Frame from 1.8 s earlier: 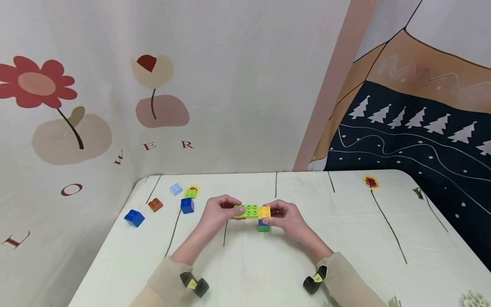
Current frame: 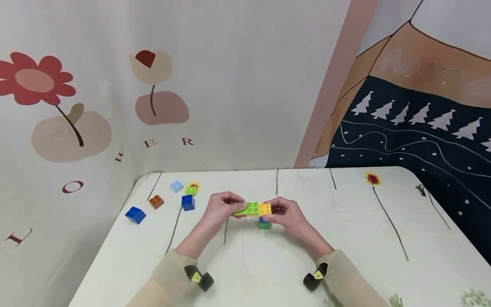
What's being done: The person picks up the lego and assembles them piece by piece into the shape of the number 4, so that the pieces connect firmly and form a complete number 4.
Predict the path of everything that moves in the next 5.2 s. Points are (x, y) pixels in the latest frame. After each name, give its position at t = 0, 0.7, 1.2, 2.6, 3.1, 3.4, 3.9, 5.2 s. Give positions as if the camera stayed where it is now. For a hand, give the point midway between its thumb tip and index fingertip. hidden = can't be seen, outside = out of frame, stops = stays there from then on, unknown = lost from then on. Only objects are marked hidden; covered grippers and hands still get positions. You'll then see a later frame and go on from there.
left hand: (239, 203) (239, 202) (214, 188) (172, 200) (171, 207) (170, 206) (172, 194) (179, 191)

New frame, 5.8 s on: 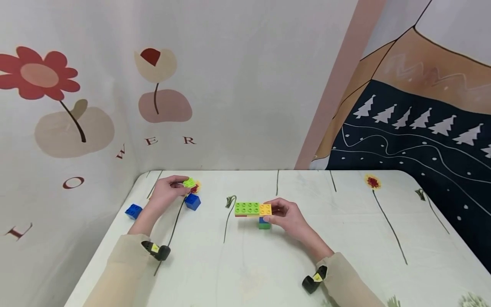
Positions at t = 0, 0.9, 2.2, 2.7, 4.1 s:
small lime green square lego plate: (189, 183) (240, 193) (266, 208) stops
left hand: (181, 184) (233, 194) (258, 209) stops

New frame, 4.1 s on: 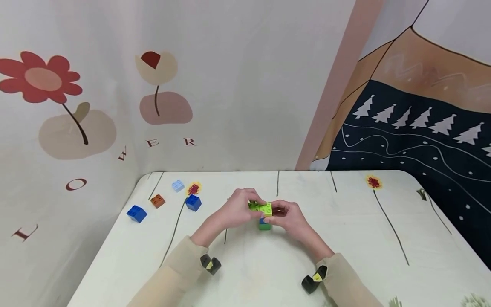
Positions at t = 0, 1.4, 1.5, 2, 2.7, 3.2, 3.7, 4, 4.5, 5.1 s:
blue square lego brick: (193, 203) (193, 203) (193, 203) (193, 203) (194, 202) (194, 202) (198, 200) (202, 200) (215, 200) (230, 201)
left hand: (259, 211) (189, 187) (184, 188) (181, 194) (187, 201) (185, 201) (190, 199) (194, 199) (207, 199) (224, 201)

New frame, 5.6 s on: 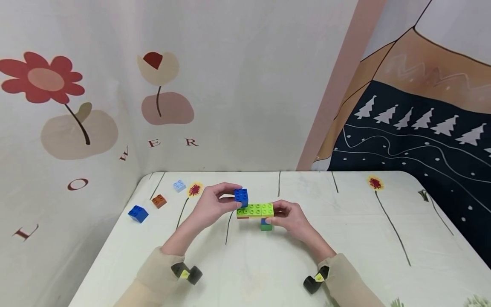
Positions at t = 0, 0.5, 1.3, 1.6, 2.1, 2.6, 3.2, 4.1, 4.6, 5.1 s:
blue square lego brick: (242, 198) (259, 202) (267, 204) stops
left hand: (235, 197) (253, 201) (261, 203) (261, 202) (261, 202) (261, 203) (260, 202) (179, 192) (134, 197) (131, 203)

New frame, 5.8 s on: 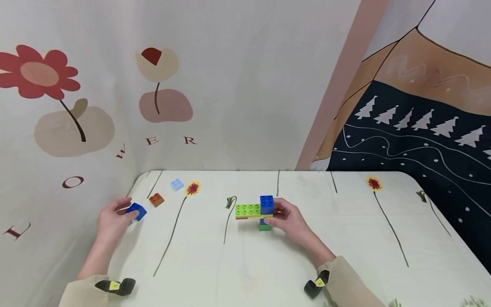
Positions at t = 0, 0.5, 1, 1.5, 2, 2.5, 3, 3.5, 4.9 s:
blue sloped lego brick: (137, 211) (137, 211) (137, 211) (138, 209) (163, 201) (201, 203) (229, 201) (239, 203) (240, 205)
left hand: (125, 206) (127, 208) (126, 211) (127, 209) (154, 200) (193, 203) (220, 201) (231, 202) (230, 205)

